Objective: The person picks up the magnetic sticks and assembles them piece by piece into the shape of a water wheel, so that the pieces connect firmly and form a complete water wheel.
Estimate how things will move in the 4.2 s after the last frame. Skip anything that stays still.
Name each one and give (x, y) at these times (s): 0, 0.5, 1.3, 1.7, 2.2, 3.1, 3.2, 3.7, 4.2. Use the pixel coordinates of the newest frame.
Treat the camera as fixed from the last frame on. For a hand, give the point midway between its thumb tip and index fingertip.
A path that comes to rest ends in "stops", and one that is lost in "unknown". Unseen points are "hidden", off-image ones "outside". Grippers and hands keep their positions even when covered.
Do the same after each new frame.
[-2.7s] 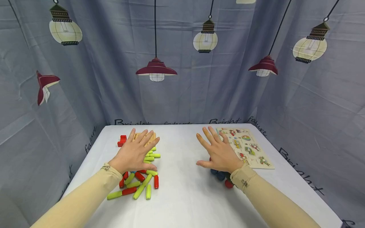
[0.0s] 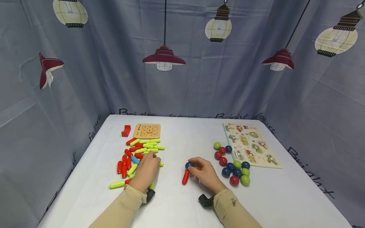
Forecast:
blue magnetic ball: (189, 166) (188, 167) (187, 167) (188, 167) (186, 169) (186, 171) stops
red magnetic stick: (185, 177) (186, 179) (190, 180) (191, 181) (192, 182) (194, 173) stops
yellow magnetic stick: (161, 164) (164, 164) (178, 172) (178, 172) (177, 178) (184, 183) (184, 183) (186, 184) (190, 186)
red magnetic stick: hidden hidden hidden (157, 163) (176, 169) (177, 177) (177, 177) (177, 180) (181, 184)
yellow magnetic stick: hidden hidden hidden hidden (152, 157) (159, 162) (159, 163) (176, 170) (175, 175)
left hand: (162, 164) (166, 166) (168, 162) (158, 163) (180, 172) (158, 163) (160, 163) (180, 172) (159, 159)
right hand: (191, 166) (189, 167) (189, 167) (190, 167) (186, 170) (188, 170) (188, 170) (186, 171) (186, 173)

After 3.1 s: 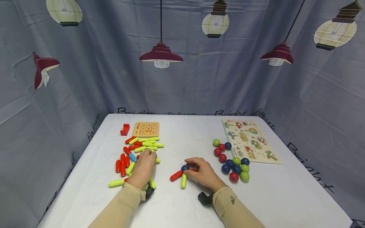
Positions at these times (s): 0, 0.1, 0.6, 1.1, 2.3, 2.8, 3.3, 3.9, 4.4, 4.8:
red magnetic stick: (193, 170) (193, 170) (193, 170) (192, 169) hidden (187, 162) (183, 163) stops
yellow magnetic stick: (184, 181) (184, 181) (185, 182) (190, 183) hidden hidden (190, 173) (194, 174) (194, 175) (194, 171)
red magnetic stick: (176, 175) (176, 175) (177, 178) (180, 182) (188, 184) (191, 184) (189, 181) stops
yellow magnetic stick: (157, 161) (158, 161) (175, 168) (174, 173) (177, 181) (180, 183) (179, 184) (177, 187) stops
yellow magnetic stick: hidden hidden hidden hidden hidden (159, 159) (174, 170) hidden hidden hidden
blue magnetic ball: (226, 168) (226, 168) (226, 168) (226, 168) (226, 168) (226, 168) (226, 168) (225, 169) (203, 170) (202, 170)
left hand: (158, 161) (159, 162) (179, 170) (158, 157) (161, 154) (164, 160) (178, 172) (192, 173) stops
right hand: (187, 168) (187, 168) (185, 168) (185, 171) (185, 172) (188, 173) (189, 166) (227, 168) (208, 168) (206, 170)

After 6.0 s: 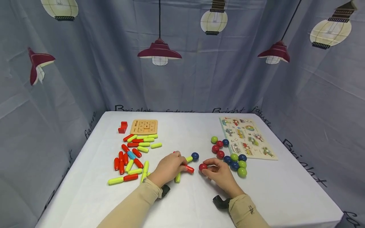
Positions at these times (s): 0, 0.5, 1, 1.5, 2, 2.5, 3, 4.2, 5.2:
yellow magnetic stick: (189, 160) (188, 159) (179, 153) (178, 153) (176, 152) hidden hidden hidden hidden
red magnetic stick: (189, 169) (188, 169) (187, 161) (188, 159) (189, 159) (188, 159) (183, 155) hidden hidden
yellow magnetic stick: (178, 178) (179, 175) (187, 172) (190, 173) (190, 170) (190, 169) (189, 162) (191, 161) (183, 152)
yellow magnetic stick: hidden hidden (180, 176) (184, 180) (182, 178) (184, 176) (188, 171) (193, 170) (190, 158)
yellow magnetic stick: hidden hidden (172, 175) (173, 176) (174, 177) (175, 178) (181, 176) (185, 179) (191, 167)
blue magnetic ball: (195, 156) (195, 155) (180, 148) (175, 149) (175, 149) (176, 148) (165, 152) (163, 157) (158, 164)
red magnetic ball: (203, 168) (199, 172) (196, 158) (194, 155) (193, 156) (194, 155) (184, 149) (181, 150) (167, 151)
blue magnetic ball: (227, 160) (227, 160) (225, 162) (218, 164) (202, 171) (200, 172) (198, 160) (196, 159) (183, 147)
blue magnetic ball: (234, 165) (234, 165) (234, 165) (234, 165) (234, 165) (234, 165) (235, 164) (201, 171) (196, 153)
green magnetic ball: (242, 172) (242, 172) (242, 172) (242, 172) (242, 172) (242, 172) (242, 172) (242, 172) (225, 167)
right hand: (206, 168) (213, 163) (228, 160) (218, 162) (205, 170) (213, 164) (240, 163) (205, 172) (226, 167)

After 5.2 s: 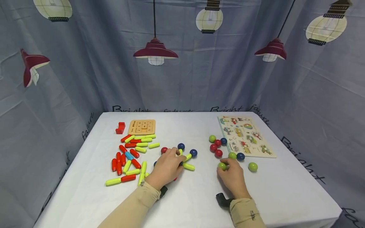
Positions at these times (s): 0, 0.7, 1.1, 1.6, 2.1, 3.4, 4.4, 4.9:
red magnetic stick: (175, 179) (173, 181) (174, 174) (178, 172) (184, 171) (187, 168) stops
yellow magnetic stick: (189, 167) (190, 169) (188, 168) (188, 160) (191, 159) stops
blue magnetic ball: (156, 164) (157, 166) hidden hidden hidden (170, 174) stops
red magnetic ball: (164, 151) (166, 152) (166, 151) (158, 156) (161, 157) stops
blue magnetic ball: (181, 147) (182, 148) (183, 148) (172, 146) (174, 146) stops
blue magnetic ball: (193, 153) (195, 155) (194, 155) (185, 147) (187, 146) stops
green magnetic ball: (222, 166) (199, 171) (198, 171) (197, 158) (199, 157) stops
green magnetic ball: (253, 167) (253, 167) (249, 166) (246, 165) (220, 163) (193, 178) stops
yellow magnetic stick: hidden hidden hidden hidden hidden hidden (153, 161) (152, 153)
left hand: (188, 164) (192, 168) (186, 166) (185, 163) (188, 170) (170, 167) (156, 163) (158, 158)
right hand: (224, 165) (203, 172) (241, 159) (249, 165) (221, 163) (201, 161) (199, 157) (199, 157)

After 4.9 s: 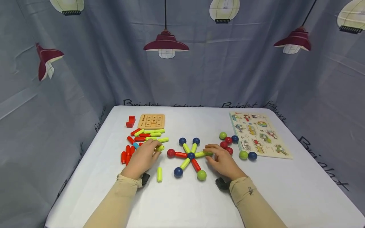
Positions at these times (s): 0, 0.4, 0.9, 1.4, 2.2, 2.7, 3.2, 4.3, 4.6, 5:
blue magnetic ball: (191, 156) (191, 156) (191, 156) (191, 156) (191, 156) (191, 156) (190, 156) (192, 162) stops
red magnetic stick: (196, 165) (196, 165) (196, 165) (196, 165) (196, 165) (196, 165) (194, 166) (199, 172) stops
yellow magnetic stick: (185, 163) (185, 163) (185, 163) (185, 163) (185, 163) (185, 163) (183, 163) (187, 171) (188, 173) (189, 174)
red magnetic stick: (181, 155) (181, 155) (181, 155) (181, 155) (181, 155) (181, 155) (181, 154) (182, 163) stops
yellow magnetic stick: (186, 148) (186, 148) (186, 148) (186, 148) (186, 148) (186, 148) (187, 148) (186, 155) stops
blue magnetic ball: (179, 172) (179, 172) (179, 172) (179, 172) (179, 172) (179, 172) (175, 170) (181, 181) (183, 184) (185, 185)
red magnetic ball: (171, 153) (171, 153) (171, 153) (171, 153) (171, 153) (171, 153) (171, 151) (171, 162) (172, 165) (171, 166)
blue magnetic ball: (182, 141) (182, 141) (182, 141) (182, 141) (182, 141) (182, 141) (184, 141) (181, 148) stops
green magnetic ball: (201, 175) (201, 175) (201, 175) (201, 175) (201, 175) (201, 175) (199, 176) (206, 182) (208, 182) (209, 182)
yellow magnetic stick: (160, 148) (164, 158) (168, 158) (172, 161) (173, 159) (173, 159) (173, 159) (175, 171) (177, 174) (178, 175)
yellow magnetic stick: hidden hidden hidden hidden hidden (151, 157) (152, 159) (173, 152) (172, 156) (169, 157)
left hand: (166, 154) (169, 164) (171, 166) (181, 164) (163, 155) (157, 156) (156, 162) (174, 155) (174, 158) (172, 159)
right hand: (208, 155) (208, 155) (208, 156) (208, 157) (207, 157) (208, 157) (196, 159) (211, 154) stops

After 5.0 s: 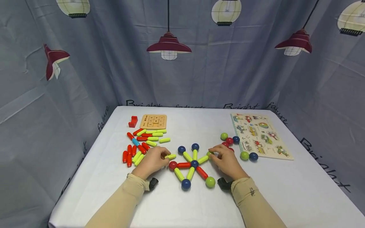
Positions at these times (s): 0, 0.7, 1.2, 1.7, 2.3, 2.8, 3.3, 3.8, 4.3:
red magnetic stick: (202, 172) (202, 172) (204, 174) (205, 175) (204, 169) (203, 160) stops
yellow magnetic stick: (190, 174) (190, 173) (193, 176) (194, 178) (196, 176) (196, 169) stops
yellow magnetic stick: (195, 155) (195, 155) (195, 157) (193, 158) (189, 156) (186, 152) stops
yellow magnetic stick: (203, 160) (203, 160) (204, 160) (203, 161) (198, 157) (194, 151) stops
blue magnetic ball: (186, 184) (186, 185) (191, 188) (193, 191) (198, 188) (201, 180) stops
red magnetic ball: (173, 166) (173, 166) (173, 170) (175, 175) (176, 178) (179, 175) stops
blue magnetic ball: (181, 150) (182, 150) (181, 153) (179, 156) (175, 156) stops
blue magnetic ball: (195, 147) (195, 148) (194, 148) (192, 150) (185, 149) (181, 146) stops
green magnetic ball: (210, 154) (210, 154) (209, 154) (208, 154) (202, 150) (196, 144) stops
green magnetic ball: (210, 182) (211, 182) (213, 183) (215, 184) (215, 171) (214, 161) stops
yellow magnetic stick: (179, 174) (179, 175) (182, 179) (184, 183) (187, 182) (190, 178) stops
yellow magnetic stick: (171, 156) (176, 155) (178, 161) (178, 164) stops
yellow magnetic stick: hidden hidden hidden (152, 144) (152, 144) (155, 145) (157, 146) (170, 143) (176, 148)
left hand: (174, 159) (180, 157) (184, 167) (183, 158) (181, 157) (168, 145) (161, 148) (173, 144) (179, 149)
right hand: (213, 155) (212, 154) (212, 154) (213, 172) (216, 172) (214, 162) stops

